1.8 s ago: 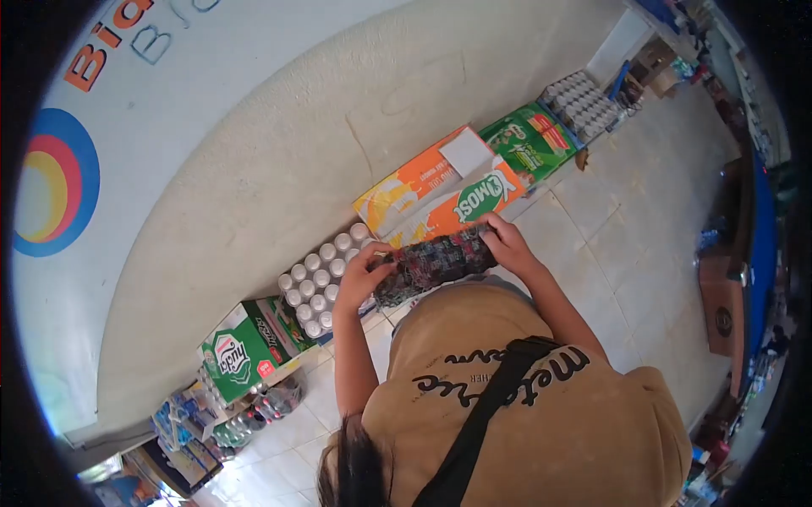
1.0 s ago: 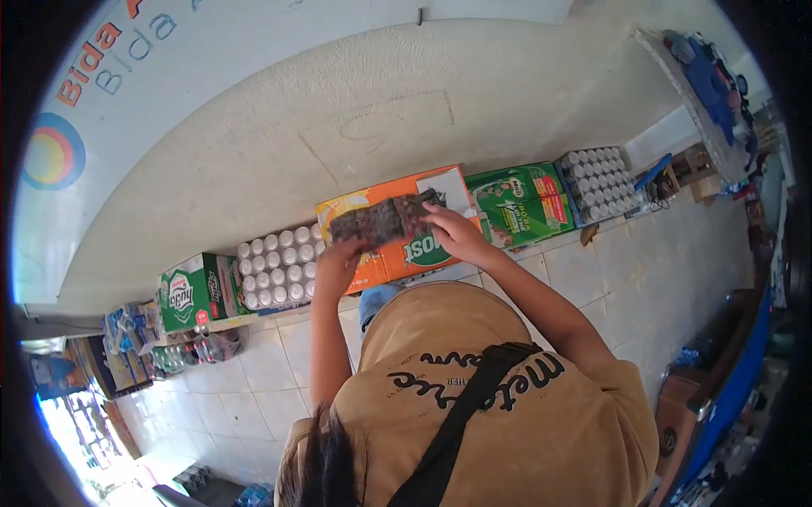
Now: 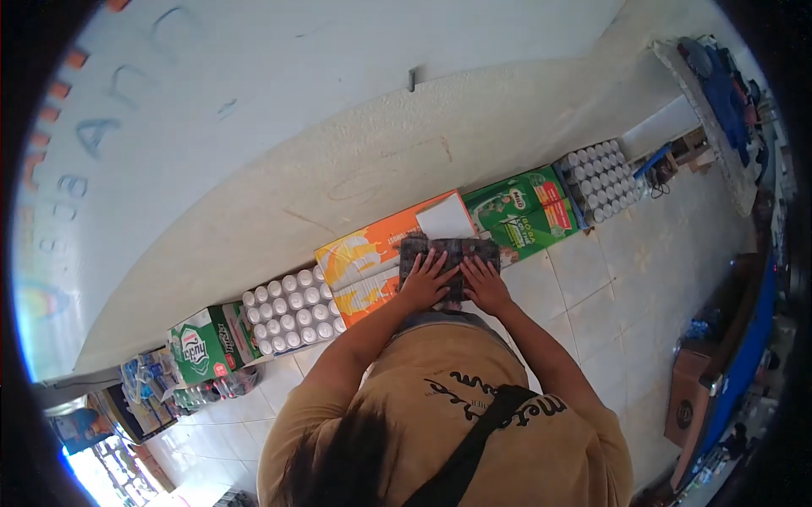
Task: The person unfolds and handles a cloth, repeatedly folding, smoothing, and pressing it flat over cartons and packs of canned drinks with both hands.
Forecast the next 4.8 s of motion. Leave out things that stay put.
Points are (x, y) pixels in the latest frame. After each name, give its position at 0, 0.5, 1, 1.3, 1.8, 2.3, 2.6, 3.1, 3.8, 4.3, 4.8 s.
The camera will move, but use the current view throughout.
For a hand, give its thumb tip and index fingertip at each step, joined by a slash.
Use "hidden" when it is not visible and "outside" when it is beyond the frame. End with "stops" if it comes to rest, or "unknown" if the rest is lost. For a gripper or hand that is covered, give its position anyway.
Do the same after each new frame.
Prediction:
dark multicolored woven cloth: (450, 264) (439, 237) (345, 259) (360, 264) (441, 259) (351, 288) (362, 284) (454, 256) (395, 326) (407, 364) (321, 396)
left hand: (448, 291)/(458, 267) (437, 260)/(445, 238) (348, 279)/(346, 258) (368, 295)/(366, 274) (441, 285)/(449, 263) (370, 327)/(369, 303) (376, 322)/(377, 298) (454, 293)/(466, 269) (387, 353)/(385, 343) (341, 378)/(373, 359) (300, 421)/(304, 402)
right hand: (464, 292)/(461, 265) (451, 266)/(453, 238) (362, 285)/(352, 258) (387, 296)/(374, 272) (462, 291)/(459, 266) (384, 309)/(368, 292) (398, 309)/(382, 291) (481, 293)/(473, 265) (428, 328)/(410, 322) (425, 314)/(411, 325) (320, 331)/(304, 347)

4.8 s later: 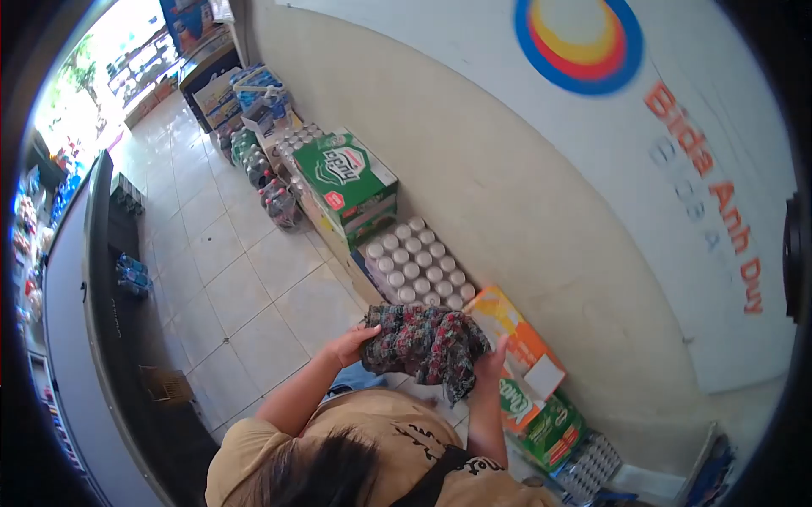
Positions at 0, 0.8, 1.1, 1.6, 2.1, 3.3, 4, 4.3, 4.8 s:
dark multicolored woven cloth: (424, 343) (300, 237) (316, 231) (348, 220) (350, 174) (342, 156) (309, 155) (332, 183) (344, 226)
left hand: (379, 326)/(393, 323) (257, 240)/(269, 237) (277, 241)/(282, 235) (315, 223)/(311, 213) (346, 184)/(343, 163) (346, 161)/(346, 144) (309, 169)/(299, 158) (329, 202)/(323, 183) (340, 215)/(350, 210)
right hand: (510, 331)/(470, 315) (356, 222)/(341, 223) (365, 217)/(355, 218) (383, 209)/(386, 201) (367, 184)/(369, 159) (355, 170)/(358, 153) (316, 162)/(309, 147) (336, 192)/(331, 175) (357, 227)/(356, 222)

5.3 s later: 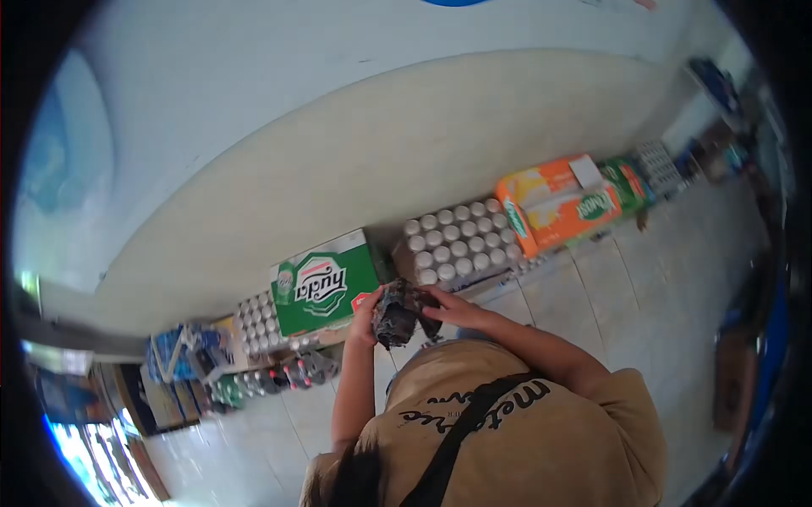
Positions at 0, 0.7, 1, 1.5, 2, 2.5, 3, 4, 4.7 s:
dark multicolored woven cloth: (403, 313) (475, 324) (536, 297) (584, 274) (593, 223) (596, 221) (633, 232) (676, 216) hidden
left hand: (380, 287)/(395, 283) (465, 292)/(477, 294) (520, 271)/(520, 272) (582, 279)/(578, 254) (571, 222)/(576, 205) (575, 210)/(580, 196) (614, 223)/(618, 211) (667, 205)/(668, 196) (666, 194)/(665, 186)
right hand: (423, 313)/(416, 291) (504, 329)/(501, 307) (559, 303)/(561, 282) (593, 278)/(590, 266) (604, 234)/(603, 226) (607, 236)/(608, 232) (643, 245)/(644, 244) (681, 228)/(681, 228) unknown

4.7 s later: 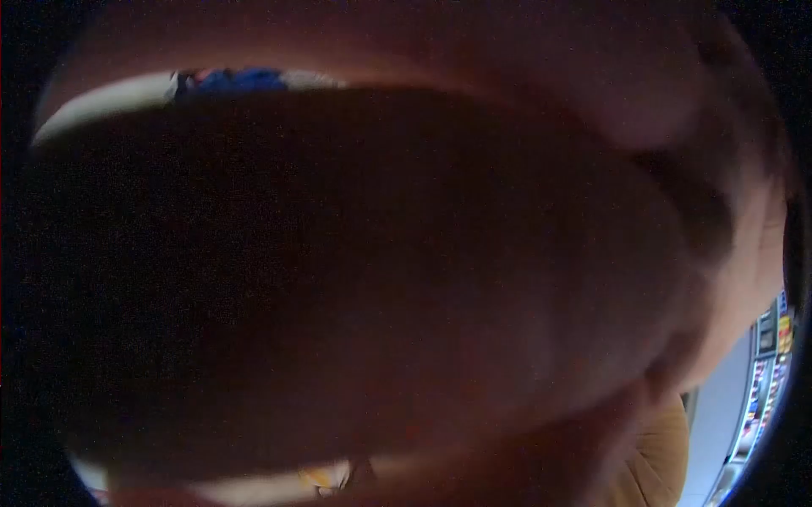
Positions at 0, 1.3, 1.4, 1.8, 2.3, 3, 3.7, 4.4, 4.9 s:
dark multicolored woven cloth: hidden (363, 320) (385, 318) (418, 274) (477, 244) (448, 326) (429, 312) (332, 376) (338, 375)
red plastic stool: (505, 441) (505, 441) (505, 441) (505, 441) (505, 441) (505, 441) (505, 441) (505, 441) (507, 369)
left hand: (378, 344)/(367, 327) (359, 325)/(351, 314) (376, 329)/(366, 318) (404, 292)/(392, 285) (465, 258)/(454, 247) (438, 342)/(424, 340) (441, 327)/(438, 328) (353, 393)/(342, 391) (352, 390)/(340, 388)
right hand: outside/(388, 41) (356, 215)/(361, 290) (406, 297)/(412, 311) (475, 278)/(478, 282) (499, 284)/(494, 285) (496, 299)/(495, 297) (482, 285)/(480, 288) (498, 353)/(502, 353) (507, 373)/(506, 361)

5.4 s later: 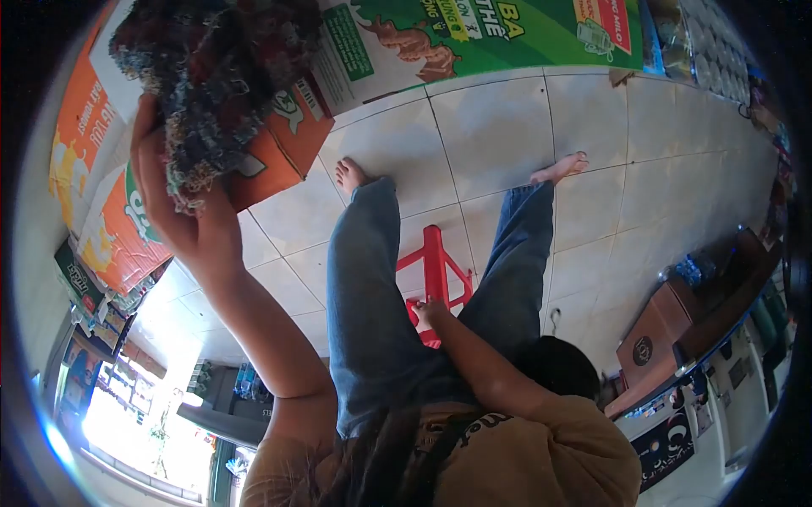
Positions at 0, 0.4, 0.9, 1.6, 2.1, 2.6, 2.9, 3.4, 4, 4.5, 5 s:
dark multicolored woven cloth: (213, 86) (216, 92) (213, 52) (184, 35) (175, 44) outside outside outside outside outside outside
red plastic stool: (433, 281) (432, 279) (444, 271) (492, 173) (481, 126) (533, 160) (533, 160) (533, 160) hidden hidden hidden
left hand: (197, 165)/(172, 113) (186, 159)/(147, 104) (187, 158)/(160, 106) (180, 159)/(157, 128) (179, 162)/(149, 125) (413, 7)/outside outside outside outside (390, 39)/outside (601, 35)/outside
right hand: (414, 324)/(410, 309) (419, 338)/(418, 316) (451, 297)/(455, 285) (525, 151)/(532, 132) (522, 138)/(532, 139) (495, 87)/(505, 102) outside outside outside (358, 49)/outside (598, 27)/outside

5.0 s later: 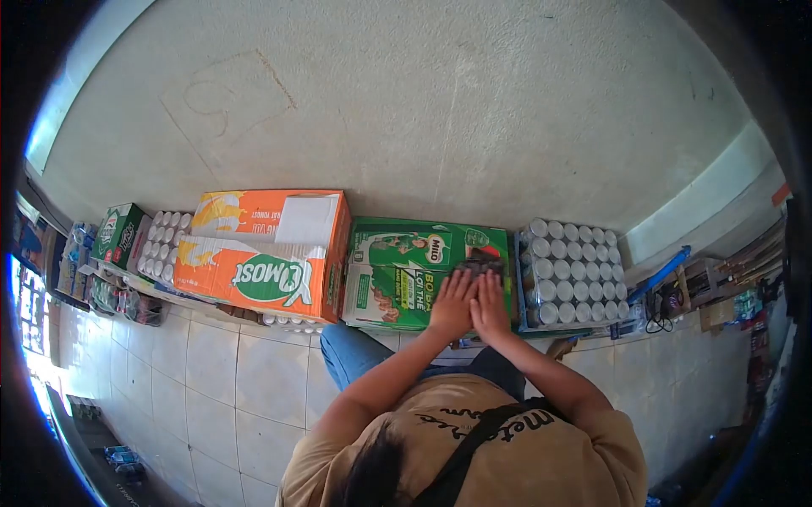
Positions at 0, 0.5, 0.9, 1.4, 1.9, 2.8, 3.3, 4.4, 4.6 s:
dark multicolored woven cloth: (478, 270) (421, 234) (380, 246) (505, 264) (425, 234) (492, 279) (414, 271) stops
left hand: (475, 305)/(476, 277) (421, 262)/(415, 240) (387, 277)/(381, 251) (497, 292)/(506, 267) (418, 264)/(417, 240) (477, 309)/(489, 285) (404, 314)/(410, 285) stops
right hand: (472, 300)/(484, 275) (413, 260)/(423, 235) (385, 284)/(389, 253) (494, 295)/(510, 272) (415, 267)/(426, 241) (475, 315)/(493, 293) (405, 319)/(419, 288) unknown

